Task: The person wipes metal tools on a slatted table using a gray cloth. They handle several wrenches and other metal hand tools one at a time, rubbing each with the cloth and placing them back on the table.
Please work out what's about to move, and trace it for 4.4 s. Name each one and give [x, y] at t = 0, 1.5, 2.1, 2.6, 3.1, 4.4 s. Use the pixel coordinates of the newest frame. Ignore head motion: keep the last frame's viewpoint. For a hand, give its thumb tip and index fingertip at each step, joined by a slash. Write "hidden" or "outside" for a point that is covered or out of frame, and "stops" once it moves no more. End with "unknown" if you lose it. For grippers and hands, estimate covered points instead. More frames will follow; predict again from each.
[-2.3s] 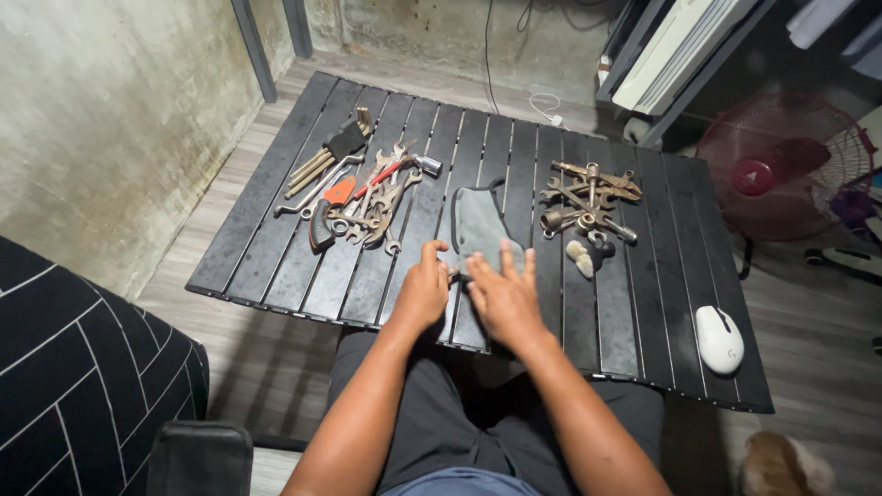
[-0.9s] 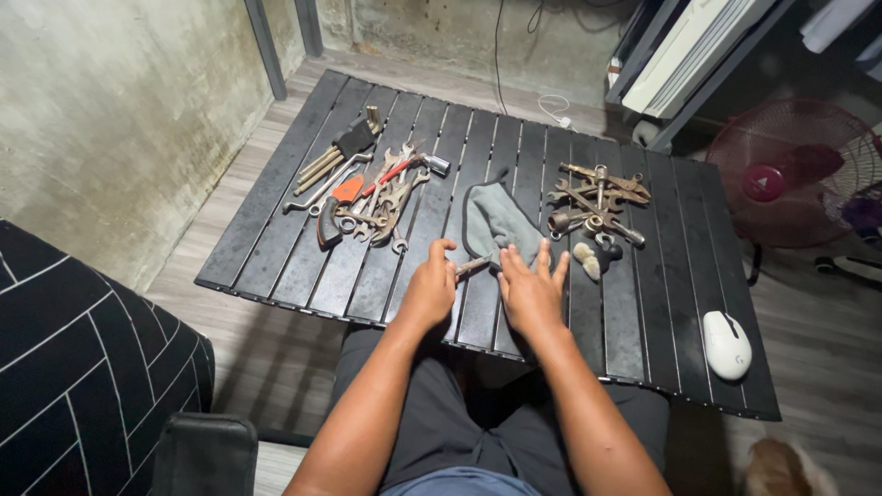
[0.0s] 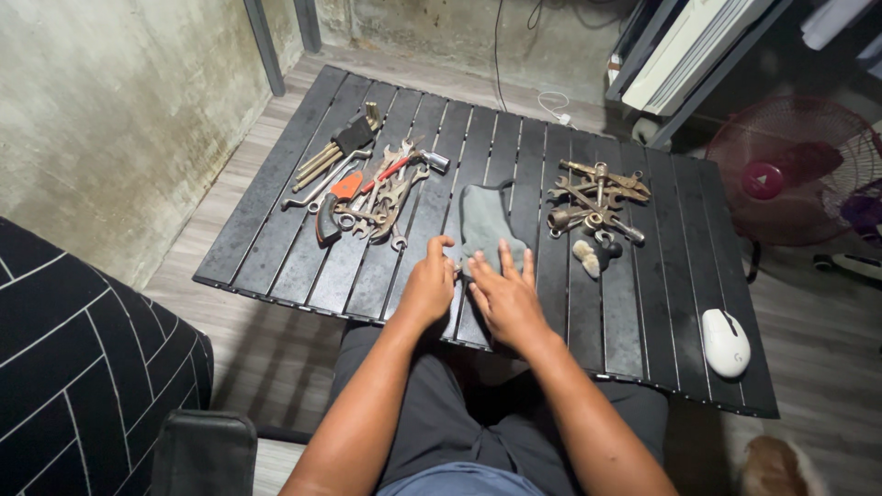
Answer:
gray cloth with dark trim: [488, 229] [506, 225] [490, 224] [513, 223] [501, 228] [509, 226]
silver combination wrench: [459, 271] [477, 263] [465, 265] [480, 266] [473, 271] [475, 273]
left hand: [449, 260]/[448, 240] [451, 263]/[449, 244] [462, 270]/[460, 245] [467, 271]/[464, 265] [469, 273]/[466, 265] [473, 277]/[469, 268]
right hand: [476, 285]/[475, 258] [498, 272]/[502, 246] [474, 279]/[473, 253] [493, 274]/[496, 246] [488, 285]/[490, 257] [484, 278]/[483, 250]

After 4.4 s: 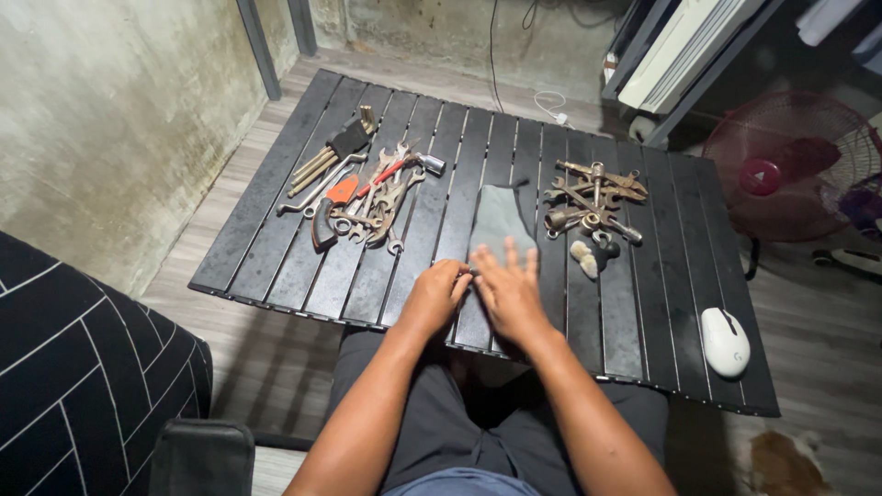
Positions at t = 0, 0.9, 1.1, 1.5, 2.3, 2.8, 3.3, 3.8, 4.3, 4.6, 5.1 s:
gray cloth with dark trim: [502, 226] [506, 225] [516, 207] [431, 214] [523, 223] stops
silver combination wrench: [470, 273] [465, 258] [426, 217] [499, 169] [588, 212] stops
black-handled brush with pale bristles: [594, 255] [594, 255] [594, 255] [594, 255] [587, 249] [585, 250] [545, 248] [556, 252] [588, 260] [523, 264] [536, 264]
hinged scissor-like steel tool: hidden hidden hidden hidden hidden [395, 140] [416, 128] [469, 285] [477, 290] stops
left hand: [469, 277]/[466, 268] [437, 255]/[441, 253] [386, 231]/[393, 226] [476, 192]/[478, 172] [398, 197]/[385, 183] [393, 165]/[387, 152] [427, 149]/[424, 137] [445, 239]/[445, 231] [459, 242]/[450, 228] [484, 267]/[472, 239] [494, 319]/[480, 248]
right hand: [480, 278]/[479, 250] [490, 278]/[490, 251] [493, 257]/[498, 231] [427, 284]/[423, 251] [565, 258]/[583, 242] [570, 254]/[584, 245] [515, 265]/[521, 256] [521, 267]/[552, 240] [568, 263]/[590, 257] [507, 274]/[518, 259] [520, 275]/[527, 264]

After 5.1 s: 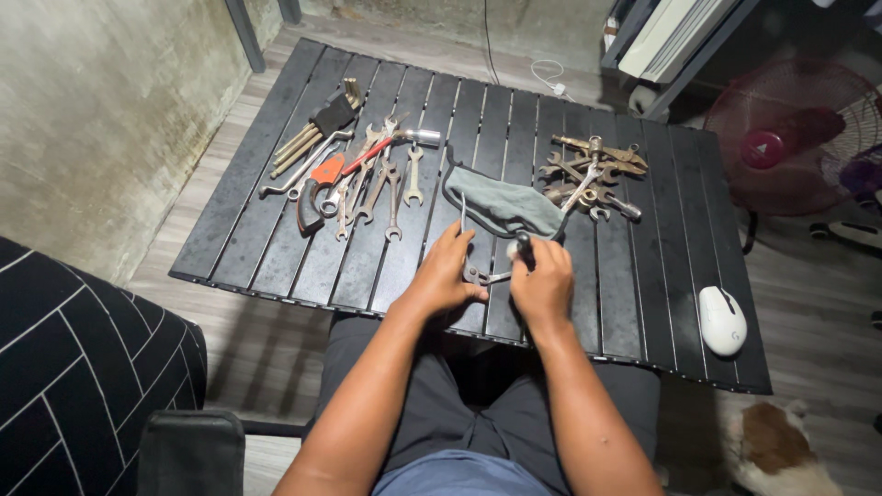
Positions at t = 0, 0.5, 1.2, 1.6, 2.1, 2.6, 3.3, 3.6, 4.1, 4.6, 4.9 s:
black-handled brush with pale bristles: [521, 249] [490, 266] [501, 265] [528, 251] [528, 251] [499, 263] [513, 257] [528, 251] [507, 260] [528, 250] [530, 249]
right hand: [510, 256]/[518, 245] [489, 271]/[500, 259] [496, 269]/[507, 259] [511, 258]/[524, 251] [521, 257]/[526, 247] [505, 267]/[508, 256] [513, 261]/[518, 249] [518, 256]/[527, 244] [502, 266]/[511, 254] [518, 255]/[527, 247] [516, 255]/[526, 247]

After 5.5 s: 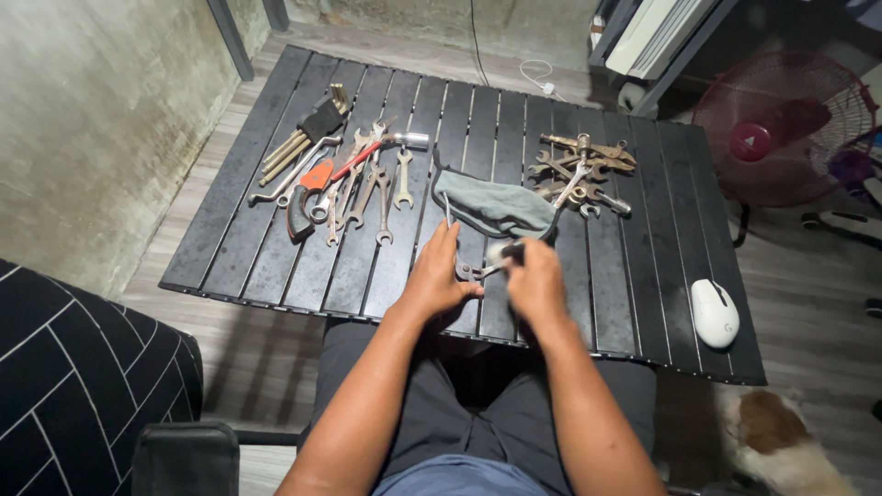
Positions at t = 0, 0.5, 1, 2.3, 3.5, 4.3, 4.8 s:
black-handled brush with pale bristles: [507, 252] [523, 243] [523, 241] [527, 240] [486, 260] [476, 250] [473, 254]
left hand: [480, 295]/[453, 223] [481, 296]/[455, 223] [476, 288]/[459, 227] [475, 290]/[451, 224] [471, 285]/[461, 256] [469, 287]/[456, 229] [469, 286]/[457, 227]
right hand: [510, 261]/[514, 250] [519, 251]/[526, 237] [522, 250]/[526, 236] [524, 249]/[537, 239] [492, 266]/[497, 254] [479, 266]/[478, 247] [480, 265]/[474, 249]

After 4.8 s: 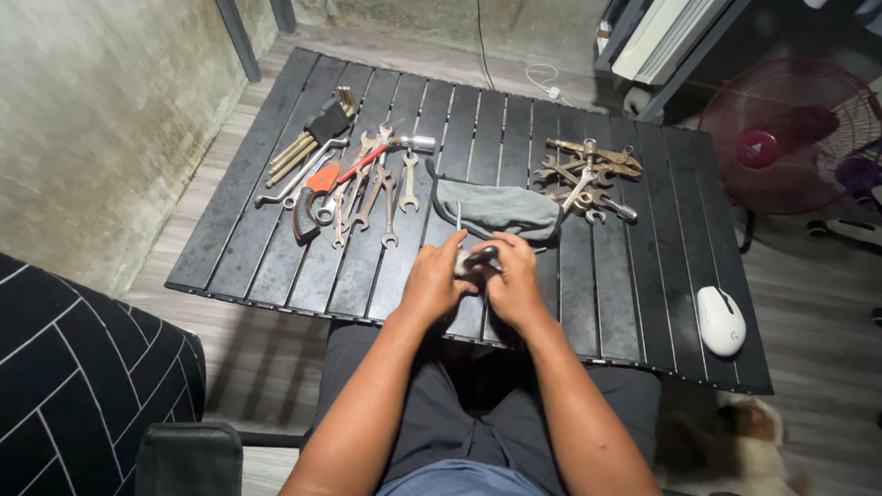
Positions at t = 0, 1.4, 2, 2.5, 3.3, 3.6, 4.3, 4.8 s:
black-handled brush with pale bristles: [478, 258] [480, 268] [523, 251] [535, 247] [539, 248] [505, 254] [488, 262] [517, 254]
left hand: [474, 290]/[462, 230] [469, 287]/[468, 249] [475, 291]/[473, 261] [476, 290]/[475, 264] [476, 290]/[474, 262] [475, 291]/[469, 242] [475, 288]/[465, 236] [474, 289]/[466, 236]
right hand: [484, 269]/[479, 253] [491, 275]/[487, 260] [518, 261]/[525, 247] [529, 251]/[543, 243] [530, 250]/[547, 244] [500, 265]/[512, 255] [485, 272]/[497, 260] [509, 264]/[520, 251]

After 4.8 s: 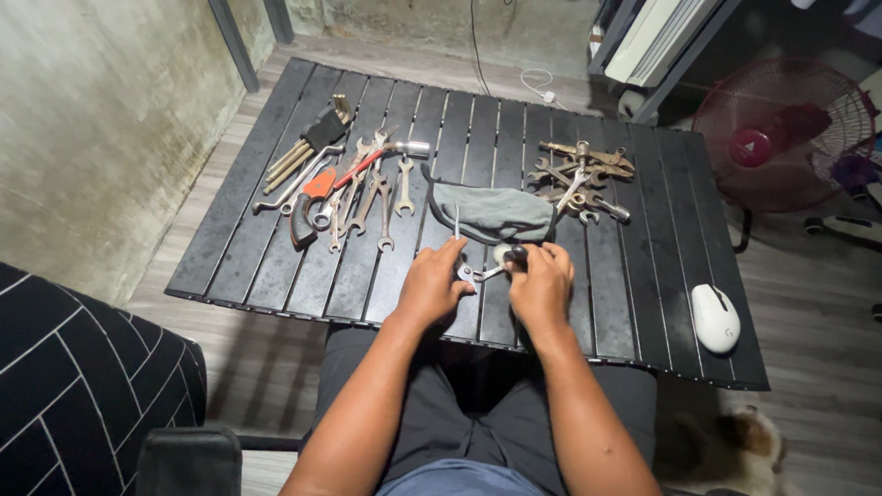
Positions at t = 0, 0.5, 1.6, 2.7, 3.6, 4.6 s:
black-handled brush with pale bristles: [513, 255] [480, 271] [480, 260] [440, 240] [462, 266] [450, 246]
left hand: [471, 290]/[462, 238] [469, 290]/[462, 237] [475, 291]/[479, 245] [437, 252]/[440, 221] [444, 272]/[458, 240] [438, 251]/[450, 221]
right hand: [506, 265]/[516, 252] [478, 280]/[480, 266] [476, 273]/[483, 261] [479, 276]/[481, 268] stops

